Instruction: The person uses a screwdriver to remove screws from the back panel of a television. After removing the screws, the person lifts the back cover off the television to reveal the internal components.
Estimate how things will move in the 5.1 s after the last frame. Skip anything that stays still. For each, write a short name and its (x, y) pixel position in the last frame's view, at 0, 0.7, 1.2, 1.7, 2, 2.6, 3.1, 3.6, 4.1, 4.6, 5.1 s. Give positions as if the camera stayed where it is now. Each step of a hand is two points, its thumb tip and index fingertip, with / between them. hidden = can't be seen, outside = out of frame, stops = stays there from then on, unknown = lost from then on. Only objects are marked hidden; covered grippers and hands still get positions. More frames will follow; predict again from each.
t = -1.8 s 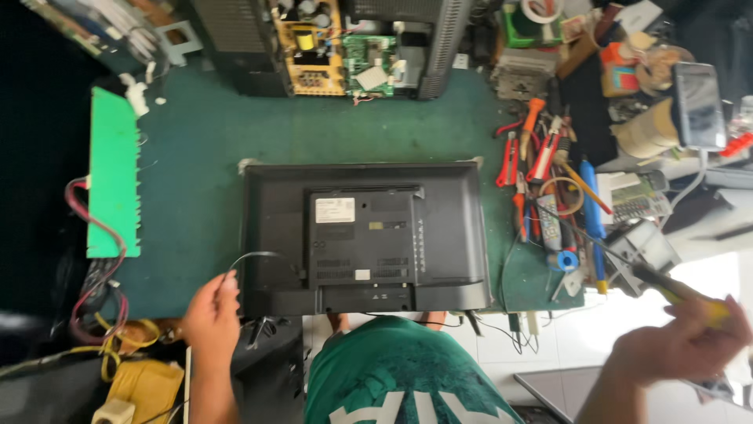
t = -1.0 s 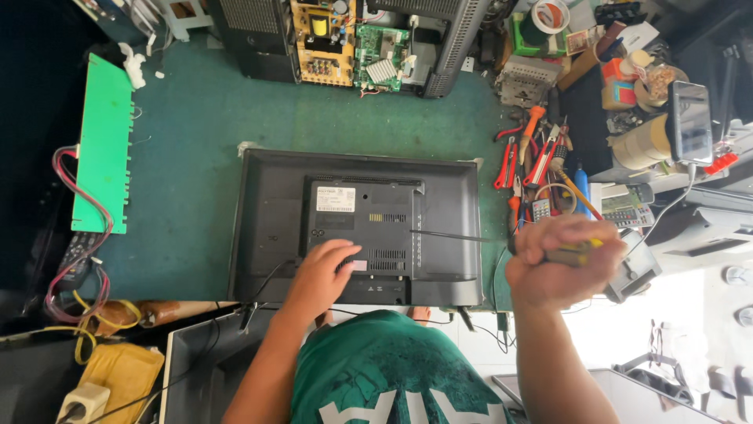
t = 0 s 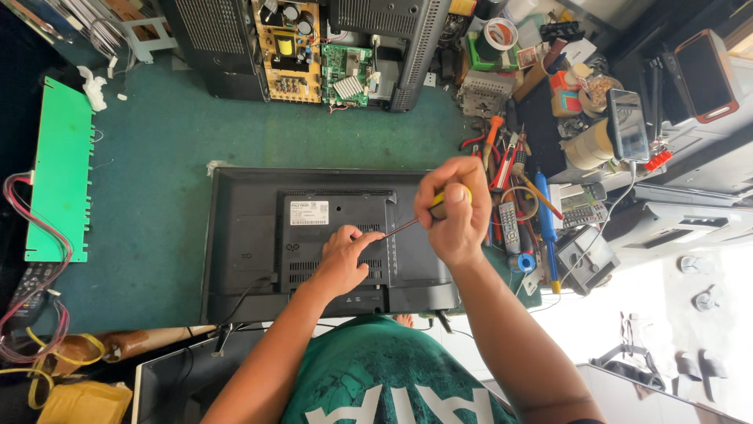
yellow and black screwdriver: (440, 207) (441, 196) (435, 179) (418, 176) (430, 176) (442, 191) (477, 222) (548, 238) (513, 210) (463, 171) (457, 153)
left hand: (364, 266)/(379, 237) (367, 266)/(382, 233) (398, 227)/(405, 208) (399, 218)/(392, 210) (383, 243)/(381, 236) (382, 246)/(374, 241) (379, 243)/(376, 242) (346, 236)/(343, 238) (332, 235)/(339, 225) (355, 216)/(359, 198) (358, 217)/(363, 200)
right hand: (463, 182)/(436, 189) (479, 163)/(411, 171) (462, 157)/(430, 158) (390, 212)/(394, 200) (401, 211)/(401, 197) (406, 216)/(408, 206) (427, 227)/(436, 212) (491, 232)/(500, 221) (457, 207)/(468, 196) (413, 174)/(422, 163) (418, 162)/(425, 153)

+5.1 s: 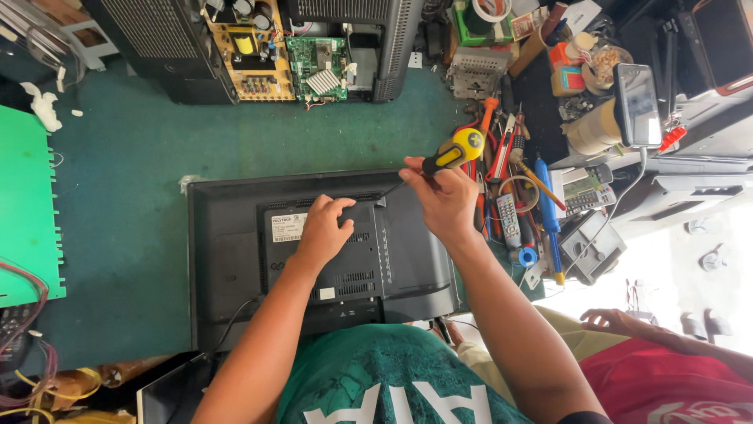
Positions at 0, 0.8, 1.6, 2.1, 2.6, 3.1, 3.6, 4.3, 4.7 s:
yellow and black screwdriver: (447, 157) (414, 129) (416, 125) (418, 119) (486, 155) (451, 180) (426, 200) (443, 206) (436, 201)
left hand: (348, 222)/(352, 202) (390, 176)/(391, 170) (401, 174)/(393, 170) (381, 203)/(377, 186) (382, 186)/(380, 190) (393, 231)/(399, 225) (398, 236)/(397, 230) (400, 233)/(401, 224) (412, 228)/(403, 223)
right hand: (404, 169)/(411, 160) (385, 164)/(412, 134) (433, 128)/(402, 113) (391, 162)/(392, 149) (437, 181)/(442, 184) (422, 210)/(427, 212) (408, 224)/(416, 223) (474, 190)/(437, 161) (481, 186)/(436, 173)

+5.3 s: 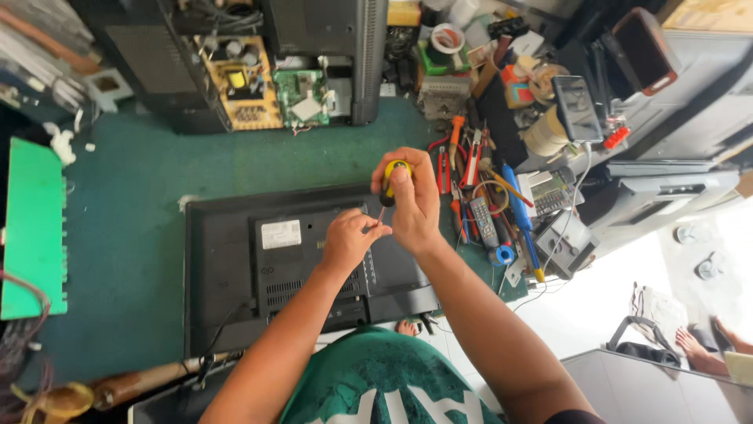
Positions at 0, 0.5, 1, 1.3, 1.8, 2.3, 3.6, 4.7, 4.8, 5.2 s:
yellow and black screwdriver: (393, 184) (396, 184) (396, 175) (405, 184) (404, 189) (409, 191) (412, 236) (211, 223) (200, 214) (185, 199)
left hand: (390, 229)/(375, 225) (385, 231)/(377, 225) (388, 225)/(378, 224) (390, 230)/(377, 226) (371, 242)/(369, 243) (371, 243)/(371, 241) (100, 288)/(114, 271) (202, 270)/(201, 250) (213, 267)/(211, 247) (213, 258)/(219, 248)
right hand: (401, 169)/(384, 162) (417, 152)/(379, 169) (386, 197)/(374, 185) (378, 212)/(382, 200) (380, 213)/(384, 206) (380, 223)/(387, 207) (362, 240)/(364, 242) (180, 242)/(184, 238) (172, 239)/(180, 235) (169, 235)/(177, 227)

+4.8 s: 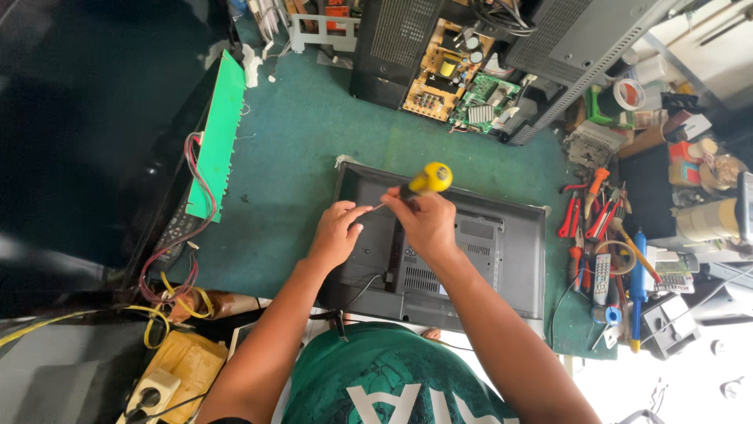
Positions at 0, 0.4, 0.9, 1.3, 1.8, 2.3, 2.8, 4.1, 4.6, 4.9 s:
yellow and black screwdriver: (421, 185) (407, 166) (412, 145) (390, 140) (392, 141) (405, 141) (402, 142) (425, 208) (409, 233) (398, 220)
left hand: (359, 227)/(368, 210) (359, 218)/(367, 211) (386, 199)/(384, 199) (380, 194)/(385, 184) (381, 193)/(370, 192) (366, 216)/(365, 211) (364, 217)/(365, 213) (338, 250)/(343, 238) (353, 263)/(360, 251) (367, 252)/(369, 246)
right hand: (387, 198)/(393, 196) (381, 192)/(387, 187) (408, 150)/(413, 121) (417, 108)/(383, 116) (373, 176)/(379, 162) (375, 180)/(385, 172) (379, 179)/(386, 172) (388, 229)/(392, 218) (379, 243)/(382, 236) (371, 248)/(378, 222)

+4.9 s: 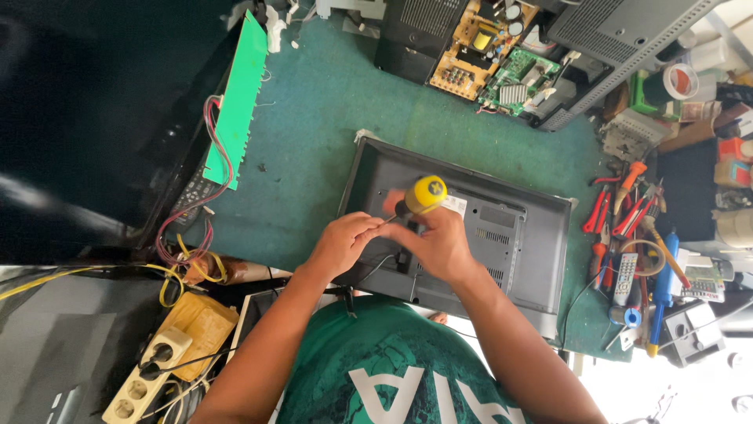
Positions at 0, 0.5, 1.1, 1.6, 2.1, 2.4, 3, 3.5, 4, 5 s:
yellow and black screwdriver: (419, 199) (400, 201) (387, 195) (407, 186) (523, 204) (475, 232) (435, 250) (406, 258) (401, 251) (427, 231)
left hand: (383, 231)/(386, 225) (379, 233)/(381, 224) (382, 220)/(372, 216) (372, 238)/(370, 231) (343, 206)/(340, 208) (284, 178)/(278, 165) (352, 256)/(360, 250) (375, 260)/(380, 256) (378, 260)/(368, 265) (367, 261)/(366, 260)
right hand: (388, 226)/(397, 200) (425, 206)/(383, 175) (369, 222)/(374, 209) (381, 217)/(384, 202) (447, 213)/(454, 202) (415, 245)/(420, 235) (390, 254)/(393, 247) (432, 309)/(393, 228) (443, 232)/(362, 234) (387, 249)/(390, 237)

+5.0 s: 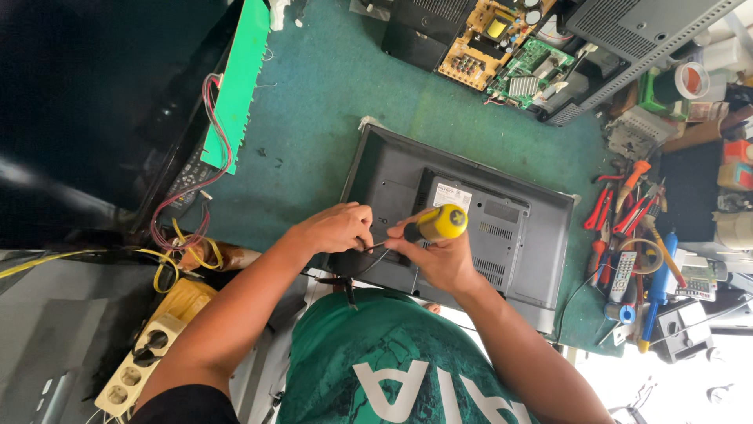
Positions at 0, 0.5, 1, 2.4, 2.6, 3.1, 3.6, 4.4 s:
yellow and black screwdriver: (433, 226) (504, 214) (427, 222) (351, 238) (352, 247) (351, 270) (341, 276) (331, 255)
left hand: (366, 253)/(365, 252) (367, 240)/(366, 238) (283, 183)/(283, 169) (332, 264)/(334, 262) (330, 263)/(332, 261) (331, 269)/(332, 266) (324, 269)/(326, 266) (337, 268)/(326, 257)
right hand: (391, 243)/(395, 231) (427, 228)/(433, 218) (368, 245)/(372, 236) (328, 261)/(321, 256) (326, 263)/(318, 256) (331, 282)/(326, 257) (337, 288)/(298, 269) (315, 275)/(314, 268)

